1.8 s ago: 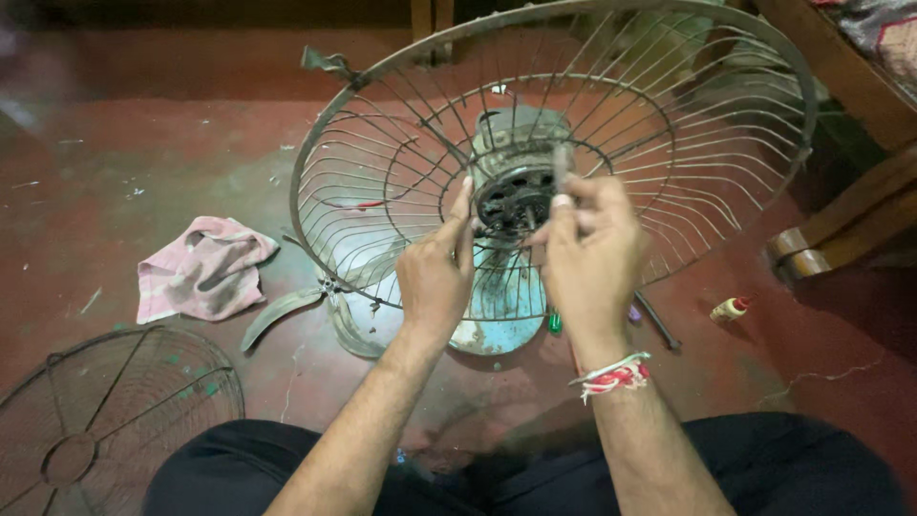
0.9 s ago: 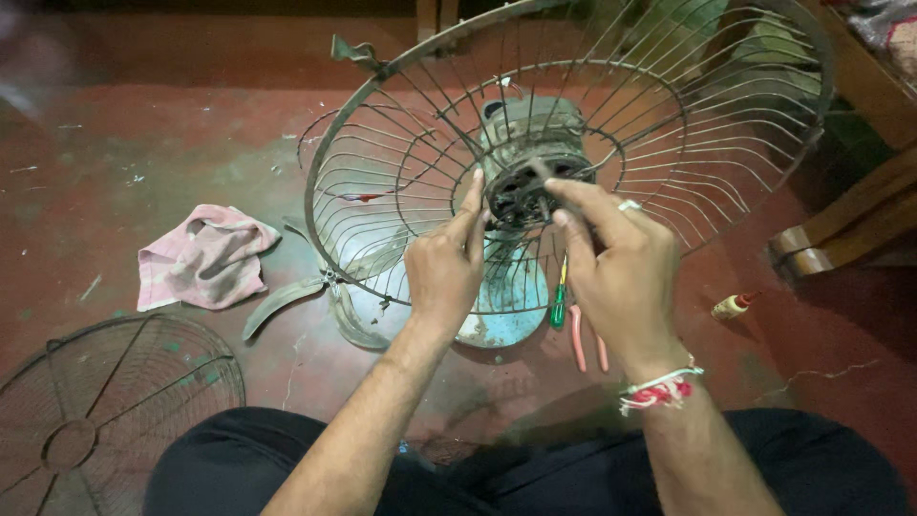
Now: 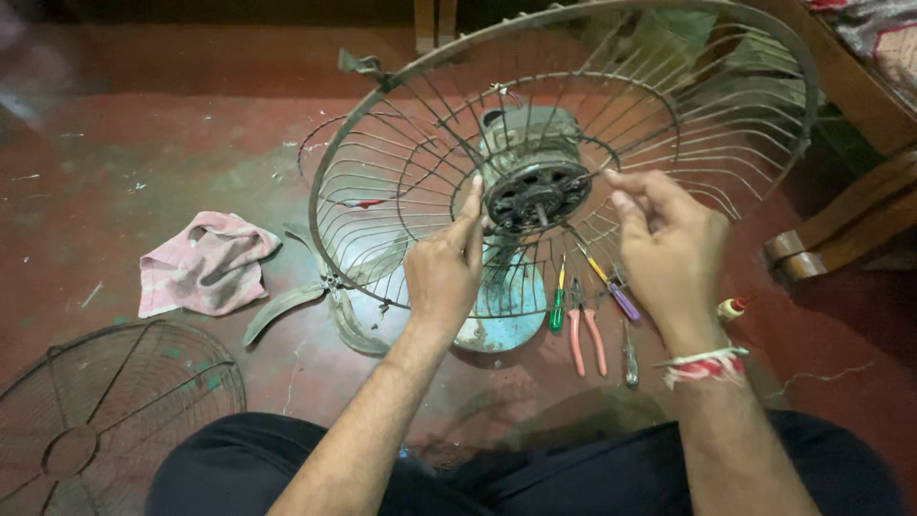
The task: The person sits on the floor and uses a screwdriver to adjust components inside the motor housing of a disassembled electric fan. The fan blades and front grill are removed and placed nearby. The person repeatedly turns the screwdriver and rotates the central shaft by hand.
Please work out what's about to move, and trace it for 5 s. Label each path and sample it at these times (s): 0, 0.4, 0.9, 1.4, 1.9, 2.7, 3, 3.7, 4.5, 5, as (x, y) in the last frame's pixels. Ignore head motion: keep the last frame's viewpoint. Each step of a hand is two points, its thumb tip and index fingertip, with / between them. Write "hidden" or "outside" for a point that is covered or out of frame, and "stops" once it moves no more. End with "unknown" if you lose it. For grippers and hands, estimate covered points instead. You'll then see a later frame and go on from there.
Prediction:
thin flat metal tool: (590, 176) (595, 178) (576, 186) (568, 189) (581, 187) (545, 200) (563, 187) (541, 199) (546, 189) (580, 173)
right hand: (614, 187)/(607, 166) (607, 189)/(598, 167) (593, 208)/(587, 187) (583, 212)/(575, 197) (603, 211)/(597, 193) (558, 220)/(550, 199) (573, 205)/(566, 183) (555, 216)/(549, 194) (560, 223)/(559, 192) (599, 210)/(592, 184)

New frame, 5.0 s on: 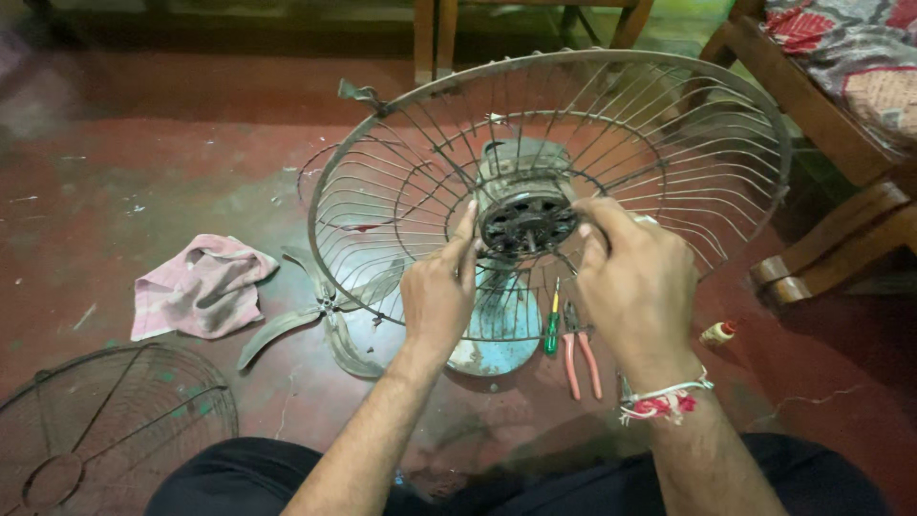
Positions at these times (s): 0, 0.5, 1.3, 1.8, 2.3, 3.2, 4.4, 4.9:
thin flat metal tool: (572, 199) (571, 193) (554, 189) hidden hidden (562, 182) (547, 232) (562, 233)
right hand: (590, 235)/(583, 209) (584, 214)/(572, 196) (566, 212)/(557, 192) (550, 203)/(537, 183) (561, 209)/(552, 184) (577, 203)/(568, 182) (573, 258)/(566, 238) (584, 263)/(580, 244)

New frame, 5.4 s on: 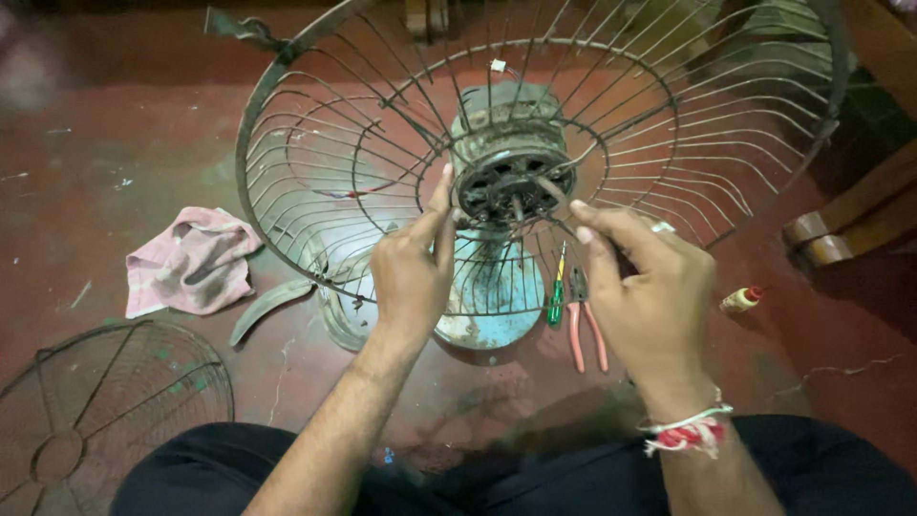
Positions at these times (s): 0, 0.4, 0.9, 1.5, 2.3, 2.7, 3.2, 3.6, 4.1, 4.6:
thin flat metal tool: (559, 196) (559, 187) (553, 186) (546, 184) (545, 203) (587, 213) (584, 213) (573, 203) (559, 199) (564, 206)
right hand: (587, 231)/(582, 209) (582, 201)/(567, 182) (584, 225)/(561, 178) (574, 220)/(560, 181) (562, 237)/(550, 202) (600, 237)/(597, 198) (601, 241)/(598, 210) (592, 257)/(584, 201) (568, 228)/(560, 198) (570, 230)/(564, 199)

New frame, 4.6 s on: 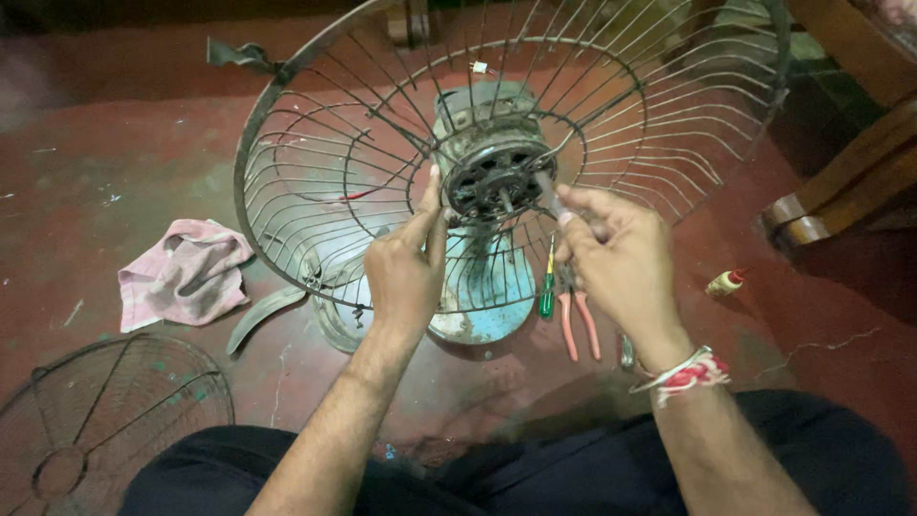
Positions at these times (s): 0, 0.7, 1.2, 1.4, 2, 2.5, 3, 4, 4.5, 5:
thin flat metal tool: (552, 198) (549, 204) (555, 215) (548, 209) (545, 209) (541, 215) (540, 218) (497, 226) (501, 221) (498, 215)
right hand: (559, 220)/(551, 192) (560, 230)/(552, 200) (577, 243)/(567, 213) (568, 246)/(558, 213) (559, 232)/(554, 209) (560, 233)/(560, 218) (556, 241)/(544, 218) (519, 271)/(503, 236) (535, 259)/(518, 228) (528, 262)/(505, 217)

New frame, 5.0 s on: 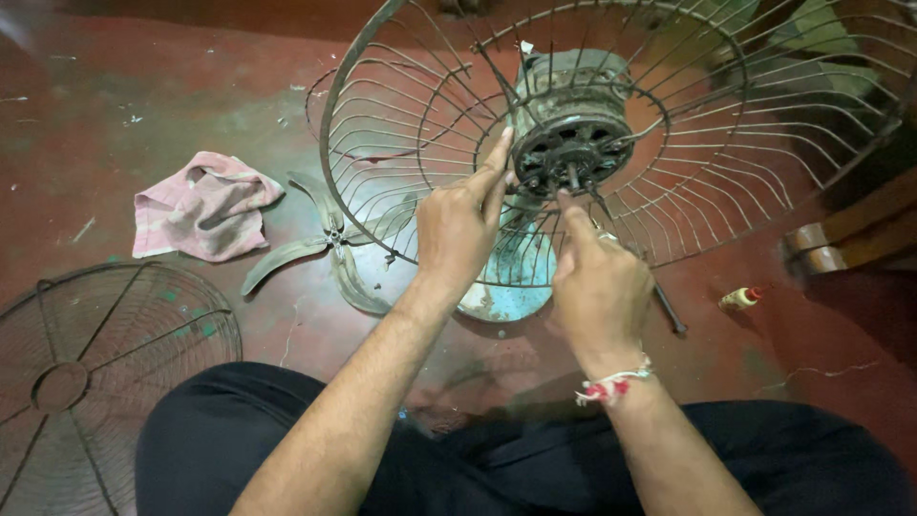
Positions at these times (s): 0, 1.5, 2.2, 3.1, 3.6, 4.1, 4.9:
thin flat metal tool: (556, 191) (546, 209) (538, 215) (547, 224) (567, 221) (576, 224) (556, 204)
left hand: (506, 177)/(512, 129) (505, 176)/(513, 133) (507, 176)/(509, 133) (502, 174)/(509, 139) (548, 203)/(545, 192) (552, 209)/(553, 202) (510, 206)/(499, 151)
right hand: (577, 241)/(563, 194) (555, 229)/(542, 235) (541, 226)/(532, 230) (555, 249)/(541, 256) (573, 242)/(561, 248) (579, 245)/(567, 250) (574, 234)/(581, 208)

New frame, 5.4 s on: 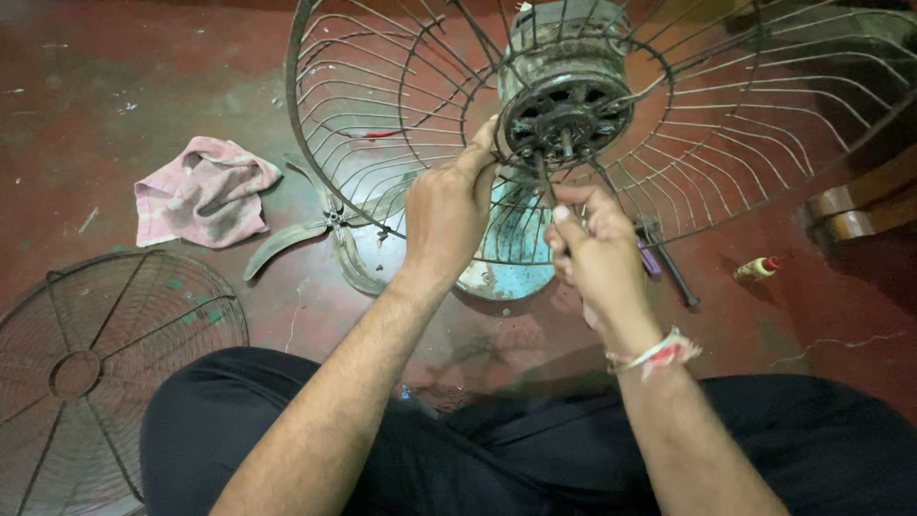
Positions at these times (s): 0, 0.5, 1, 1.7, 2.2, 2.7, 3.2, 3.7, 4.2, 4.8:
thin flat metal tool: (547, 186) (539, 146) (539, 151) (533, 160) (525, 165) (529, 163) (526, 164) (544, 151) (538, 145) (555, 110)
left hand: (495, 159)/(501, 124) (497, 160)/(497, 104) (496, 155)/(498, 102) (498, 159)/(498, 119) (501, 161)/(502, 113) (494, 162)/(500, 114) (500, 162)/(503, 111) (495, 163)/(497, 111) stops
right hand: (556, 213)/(554, 198) (550, 183)/(546, 154) (549, 182)/(549, 158) (537, 185)/(535, 176) (531, 183)/(524, 170) (535, 186)/(531, 176) (541, 192)/(527, 175) (549, 187)/(554, 172) (548, 179)/(547, 160) (577, 142)/(570, 119)

